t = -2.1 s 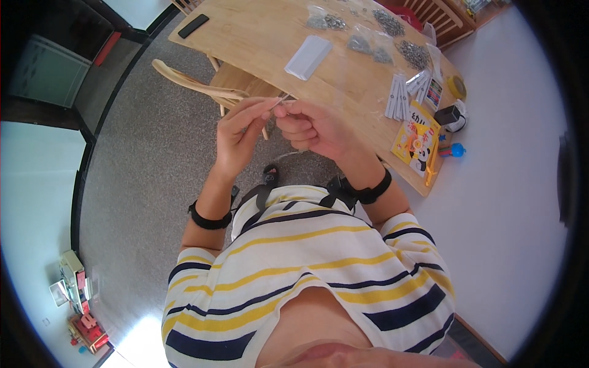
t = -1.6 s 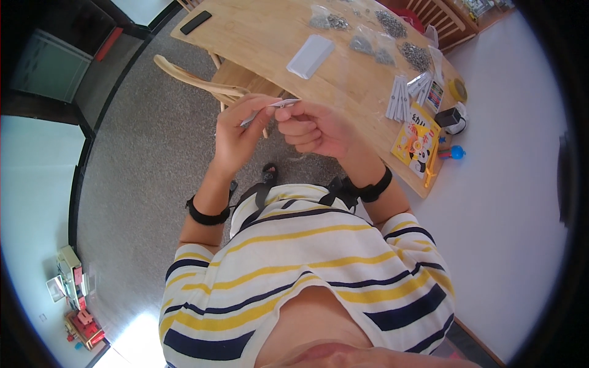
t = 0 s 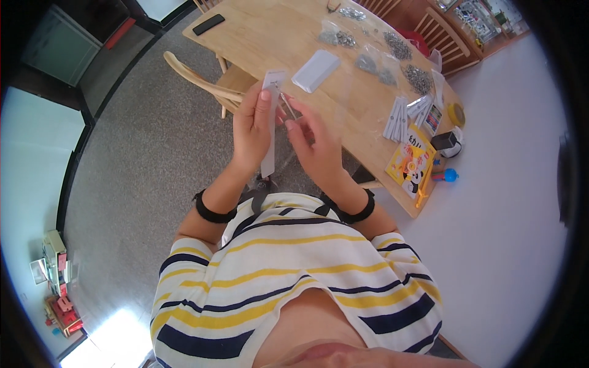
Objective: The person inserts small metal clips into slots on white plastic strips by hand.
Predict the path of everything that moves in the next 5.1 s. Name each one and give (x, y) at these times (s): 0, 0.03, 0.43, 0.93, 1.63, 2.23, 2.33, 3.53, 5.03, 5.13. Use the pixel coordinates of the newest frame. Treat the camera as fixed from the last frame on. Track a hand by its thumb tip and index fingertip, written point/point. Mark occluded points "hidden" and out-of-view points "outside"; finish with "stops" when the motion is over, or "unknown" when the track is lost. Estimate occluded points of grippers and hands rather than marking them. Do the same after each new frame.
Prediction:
long white display card: (271, 122) (271, 121) (285, 123) (311, 118) (369, 111) (407, 103) (412, 99) (387, 87) (410, 92) (411, 94)
silver chain bracelet with round charm: (290, 112) (289, 114) (291, 118) (320, 133) (370, 122) (405, 110) (410, 106) (388, 90) (410, 94) (411, 98)
left hand: (267, 93)/(282, 87) (264, 91)/(280, 85) (273, 81)/(295, 74) (314, 72)/(326, 67) (384, 65)/(387, 54) (422, 77)/(422, 72) (421, 110)/(419, 102) (360, 98)/(358, 99) (298, 98)/(295, 98) (304, 95)/(299, 96)
right hand: (290, 124)/(293, 105) (290, 125)/(293, 104) (294, 131)/(292, 108) (317, 147)/(320, 126) (361, 166)/(370, 157) (390, 158)/(385, 154) (394, 154)/(390, 150) (385, 118)/(377, 117) (411, 121)/(405, 121) (412, 124)/(406, 123)

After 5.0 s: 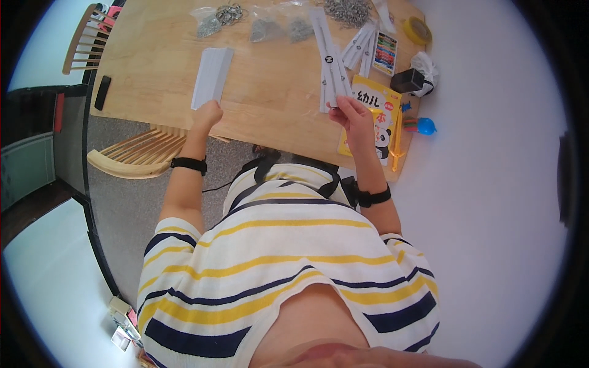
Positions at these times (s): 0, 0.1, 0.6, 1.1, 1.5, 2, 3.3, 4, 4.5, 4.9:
long white display card: (328, 55) (330, 57) (329, 62) (317, 69) (293, 89) (290, 100) (275, 100) (269, 120) (273, 125) (284, 129)
silver chain bracelet with round charm: (329, 59) (332, 62) (331, 66) (319, 74) (303, 97) (300, 107) hidden hidden hidden hidden
clear plastic sleeve: hidden hidden (265, 79) (250, 73) (220, 55) (217, 58) (212, 114) (262, 119) (271, 125) (289, 129)
left hand: (217, 109)/(215, 110) (219, 106)/(216, 108) (260, 96)/(258, 90) (248, 84)/(247, 83) (207, 61)/(205, 54) (198, 61)/(196, 55) (271, 105)/(280, 90) (283, 122)/(286, 106) (293, 130)/(294, 110) (304, 145)/(303, 121)
right hand: (342, 99)/(335, 99) (344, 100)/(337, 100) (343, 107)/(335, 106) (339, 114)/(333, 115) (338, 132)/(332, 134) (339, 140)/(333, 144) (329, 114)/(314, 102) (317, 132)/(302, 126) (305, 135)/(290, 133) (304, 125)/(293, 120)

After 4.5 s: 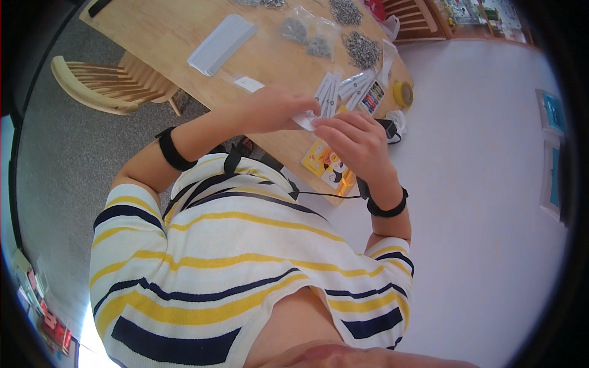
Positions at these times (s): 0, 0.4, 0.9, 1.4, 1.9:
clear plastic sleeve: (294, 114) (305, 125) (303, 125) (301, 116) (300, 120)
left hand: (304, 128)/(315, 111) (309, 145)/(314, 124) (307, 141)/(312, 119) stops
right hand: (330, 137)/(322, 130) (327, 128)/(322, 120) (318, 127)/(318, 121) (316, 121)/(319, 117) (316, 129)/(315, 124)

